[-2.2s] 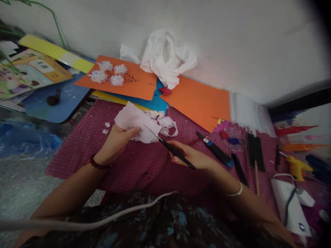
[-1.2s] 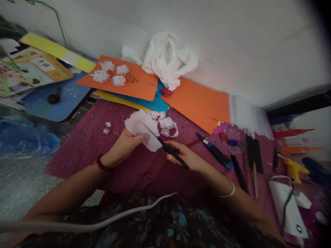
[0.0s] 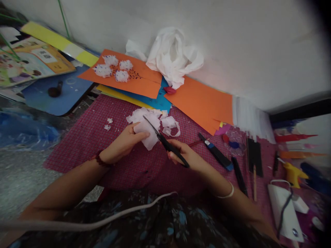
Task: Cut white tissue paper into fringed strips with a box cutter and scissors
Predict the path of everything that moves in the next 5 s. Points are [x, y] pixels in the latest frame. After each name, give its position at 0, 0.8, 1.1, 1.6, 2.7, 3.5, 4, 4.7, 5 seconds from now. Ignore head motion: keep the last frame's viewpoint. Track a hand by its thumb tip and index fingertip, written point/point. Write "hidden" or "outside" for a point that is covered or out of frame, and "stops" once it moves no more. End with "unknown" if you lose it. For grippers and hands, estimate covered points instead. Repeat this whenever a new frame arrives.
black-handled scissors: [165, 142] [172, 147] [172, 148] [172, 148] [172, 147] [168, 146] [167, 148] [171, 143] [173, 148]
white tissue paper piece: [147, 133] [139, 121] [140, 122] [140, 122] [143, 122] [146, 128] [149, 132] [143, 124] [144, 130]
left hand: [152, 134]/[152, 130] [144, 123]/[142, 120] [145, 123]/[144, 121] [146, 124]/[145, 122] [150, 131]/[146, 136] [146, 130]/[145, 131] [151, 138]/[148, 142] [147, 133]/[148, 128] [144, 133]/[146, 124]
right hand: [166, 155]/[159, 145] [177, 167]/[164, 147] [173, 164]/[163, 147] [174, 164]/[164, 147] [173, 162]/[165, 145] [168, 161]/[163, 146] [165, 162]/[161, 145] [172, 159]/[165, 145] [175, 165]/[166, 149]

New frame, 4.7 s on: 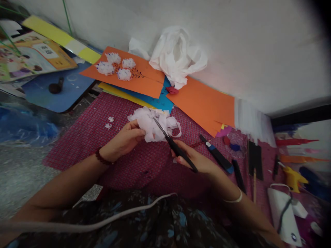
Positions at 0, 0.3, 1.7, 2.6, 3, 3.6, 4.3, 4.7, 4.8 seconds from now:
black-handled scissors: [173, 144] [174, 149] [172, 143] [167, 140] [169, 136] [173, 143] [171, 147] stops
white tissue paper piece: [145, 124] [145, 130] [143, 128] [141, 127] [137, 130] [137, 128] [141, 133] stops
left hand: [149, 133]/[150, 128] [146, 133]/[148, 124] [148, 125]/[151, 130] [144, 125]/[144, 137] [145, 127]/[141, 133] [140, 119]/[146, 116] [146, 126]/[151, 120] stops
right hand: [174, 160]/[166, 146] [177, 167]/[167, 149] [175, 158]/[165, 143] [171, 153]/[160, 143] [171, 148]/[163, 141] [174, 157]/[165, 144] [169, 160]/[161, 148] stops

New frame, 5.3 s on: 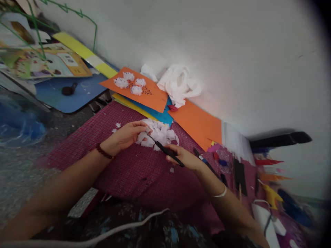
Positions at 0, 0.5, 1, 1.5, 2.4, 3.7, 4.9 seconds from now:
black-handled scissors: [164, 149] [184, 157] [204, 159] [201, 158] [198, 163] [184, 154] [164, 149]
white tissue paper piece: [142, 136] [142, 127] [155, 133] [152, 136] [145, 142] hidden [145, 130]
left hand: [149, 129]/[148, 128] [145, 120]/[146, 124] [159, 134]/[160, 132] [160, 147]/[170, 139] [152, 143]/[154, 134] [160, 154]/[157, 156] [148, 132]/[146, 135]
right hand: [163, 160]/[160, 153] [184, 171]/[176, 157] [210, 166]/[196, 161] [205, 163]/[191, 158] [201, 168]/[191, 164] [187, 164]/[176, 157] [163, 162]/[156, 146]

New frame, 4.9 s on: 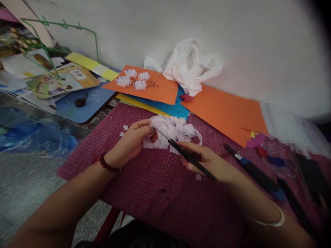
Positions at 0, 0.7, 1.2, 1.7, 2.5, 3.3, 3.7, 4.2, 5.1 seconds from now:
black-handled scissors: [182, 150] [182, 151] [185, 144] [185, 151] [185, 146] stops
white tissue paper piece: [152, 129] [152, 130] [152, 128] [153, 126] [155, 127] [150, 118] [149, 118] [155, 125] [152, 122]
left hand: [157, 131]/[155, 135] [157, 132]/[154, 136] [158, 128]/[153, 132] [158, 127]/[155, 133] [158, 131]/[157, 132] [150, 120]/[150, 125] [150, 119]/[150, 124] [156, 128]/[157, 132] [155, 127]/[157, 123]
right hand: [182, 169]/[170, 148] [180, 166]/[170, 147] [183, 157]/[175, 143] [182, 167]/[173, 146] [181, 158]/[175, 146] [188, 164]/[176, 153] [190, 163]/[179, 156] [185, 163]/[177, 155] [208, 162]/[175, 156]

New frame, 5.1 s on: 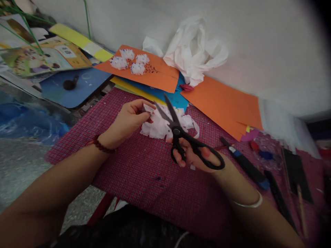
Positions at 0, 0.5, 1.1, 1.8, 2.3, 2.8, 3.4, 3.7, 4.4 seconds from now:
black-handled scissors: [183, 136] [250, 147] [228, 162] [191, 158] [176, 139] [177, 140] [183, 137] [179, 141] [179, 136]
white tissue paper strip: hidden hidden [191, 114] [158, 117] [148, 110] [151, 112] [147, 109] [147, 107] [149, 114]
left hand: [153, 115]/[155, 111] [158, 111]/[153, 113] [186, 116]/[186, 114] [159, 120]/[159, 99] [151, 109]/[150, 93] [156, 111]/[155, 99] [147, 110]/[142, 112] [147, 107]/[142, 112] [151, 114]/[145, 119]
right hand: [206, 151]/[172, 145] [276, 167]/[223, 146] [240, 175]/[208, 158] [193, 181]/[178, 151] [178, 154]/[171, 143] [178, 151]/[170, 141] [188, 149]/[176, 142] [182, 155]/[172, 145] [179, 145]/[174, 143]

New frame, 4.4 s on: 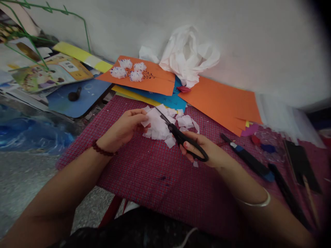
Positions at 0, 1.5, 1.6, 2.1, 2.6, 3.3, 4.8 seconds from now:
black-handled scissors: [179, 136] [178, 140] [178, 140] [187, 133] [230, 113] [234, 143] [182, 142]
white tissue paper strip: hidden hidden hidden hidden hidden [199, 128] [144, 134]
left hand: [151, 117]/[146, 122] [154, 123]/[156, 116] [153, 121]/[154, 118] [142, 117]/[146, 110] [142, 109]/[140, 108] [204, 133]/[196, 133] [154, 128]/[148, 127]
right hand: [180, 144]/[176, 143] [196, 148]/[170, 148] [196, 149]/[170, 149] [208, 141]/[177, 141] [255, 129]/[209, 122] [246, 150]/[218, 144] [186, 152]/[178, 147]

